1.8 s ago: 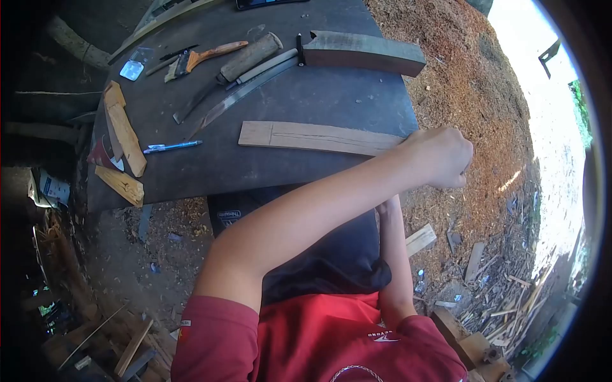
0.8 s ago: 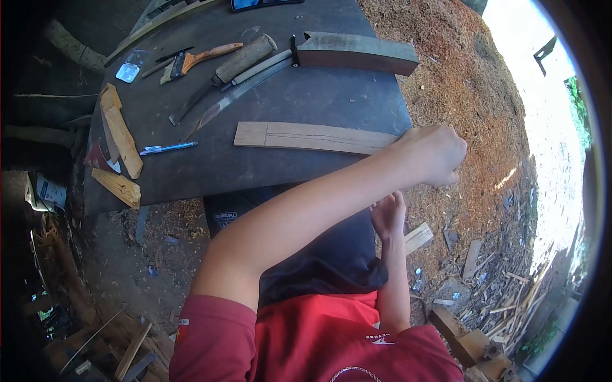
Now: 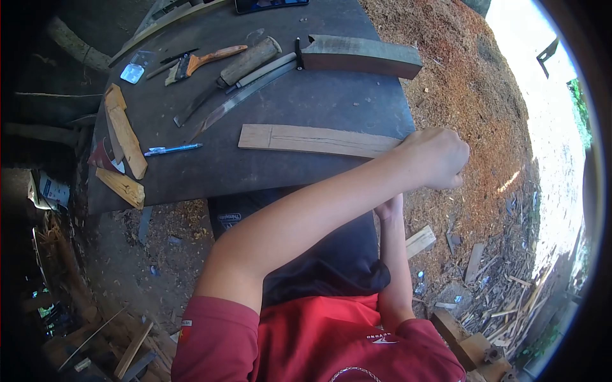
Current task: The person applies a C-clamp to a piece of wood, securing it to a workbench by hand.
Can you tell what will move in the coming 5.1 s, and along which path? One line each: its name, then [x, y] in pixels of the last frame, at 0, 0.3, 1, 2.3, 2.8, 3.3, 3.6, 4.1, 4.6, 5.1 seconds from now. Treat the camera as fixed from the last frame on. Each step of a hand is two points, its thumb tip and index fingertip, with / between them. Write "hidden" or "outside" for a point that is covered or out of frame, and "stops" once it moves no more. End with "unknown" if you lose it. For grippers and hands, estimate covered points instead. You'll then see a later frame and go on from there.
right hand: [392, 170]/[376, 160] [403, 169]/[390, 161] [375, 194]/[376, 182] [402, 202]/[394, 200] [386, 181]/[371, 178] [393, 164]/[374, 157] [407, 169]/[393, 160] [394, 193]/[381, 199] [391, 166]/[371, 156] [415, 180]/[401, 172]

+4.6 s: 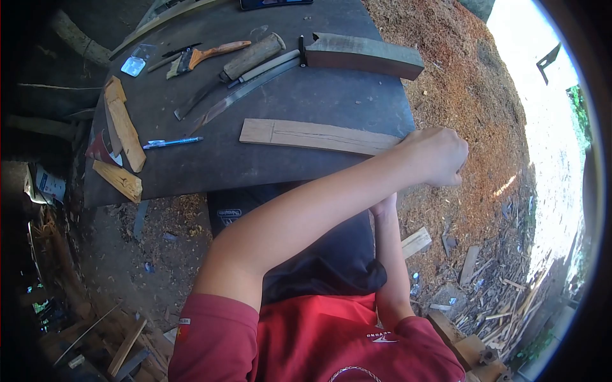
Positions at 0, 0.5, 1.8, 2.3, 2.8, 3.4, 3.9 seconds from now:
right hand: [389, 166]/[370, 156] [413, 181]/[400, 172] [380, 184]/[377, 191] [383, 187]/[379, 193] [388, 183]/[373, 177] [425, 169]/[407, 155] [403, 190]/[391, 180]

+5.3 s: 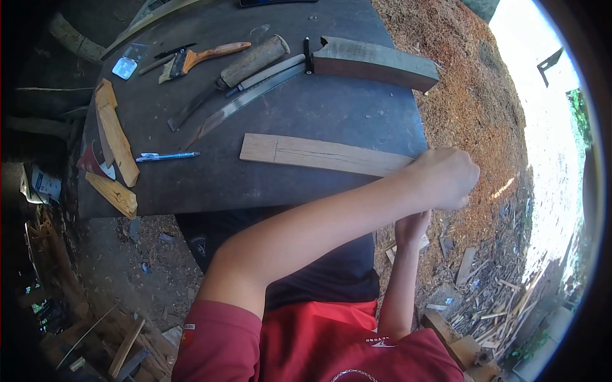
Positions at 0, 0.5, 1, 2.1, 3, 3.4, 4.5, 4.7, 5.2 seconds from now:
right hand: [429, 200]/[419, 185] [397, 187]/[379, 179] [400, 185]/[386, 176] [399, 183]/[380, 172] [397, 201]/[384, 197] [396, 204]/[386, 196] [398, 179]/[379, 170] [408, 174]/[391, 162] [426, 209]/[418, 196]

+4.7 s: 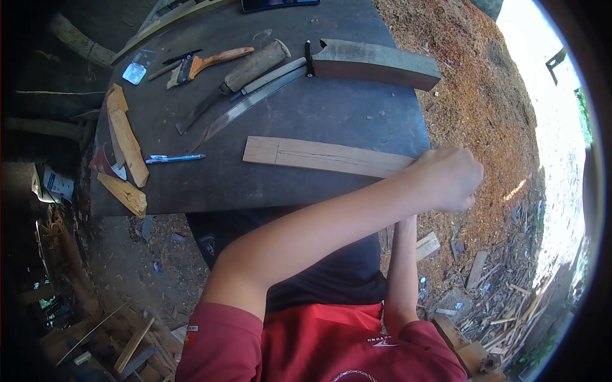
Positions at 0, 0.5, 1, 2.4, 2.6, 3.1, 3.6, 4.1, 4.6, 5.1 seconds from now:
right hand: [416, 175]/[398, 164] [434, 212]/[426, 198] [402, 197]/[397, 192] [407, 200]/[393, 190] [392, 203]/[386, 195] [403, 190]/[385, 185] [401, 186]/[384, 183] [412, 186]/[398, 178] [403, 188]/[397, 181] [410, 190]/[392, 184]

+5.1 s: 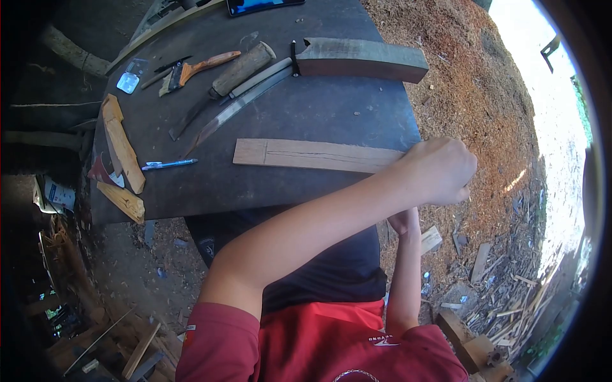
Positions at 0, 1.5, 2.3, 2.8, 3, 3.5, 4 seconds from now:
metal C-clamp: hidden hidden hidden hidden hidden [458, 176] [468, 184]
left hand: [457, 189]/[454, 180] [457, 189]/[454, 181] [457, 189]/[454, 180] [457, 189]/[453, 182] [457, 188]/[452, 181] [464, 186]/[461, 181] [486, 165]/[486, 166]
right hand: [407, 184]/[388, 180] [401, 188]/[385, 181] [395, 187]/[382, 182] [387, 186]/[372, 181] [390, 185]/[379, 180] [403, 197]/[398, 194] [438, 225]/[430, 221]

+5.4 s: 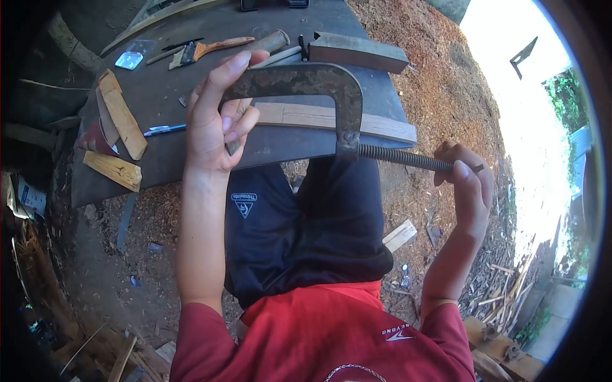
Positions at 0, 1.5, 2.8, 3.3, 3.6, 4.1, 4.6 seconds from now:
metal C-clamp: [344, 95] [240, 87] [160, 109] [150, 113] [152, 115] [163, 111] [172, 104]
left hand: [229, 61]/[253, 57] [183, 110]/[190, 93] [176, 113]/[172, 100] [175, 113]/[170, 103] [176, 112]/[172, 102] [179, 111]/[175, 98] [181, 110]/[179, 96]
right hand: [460, 164]/[439, 170] [487, 77]/outside unknown

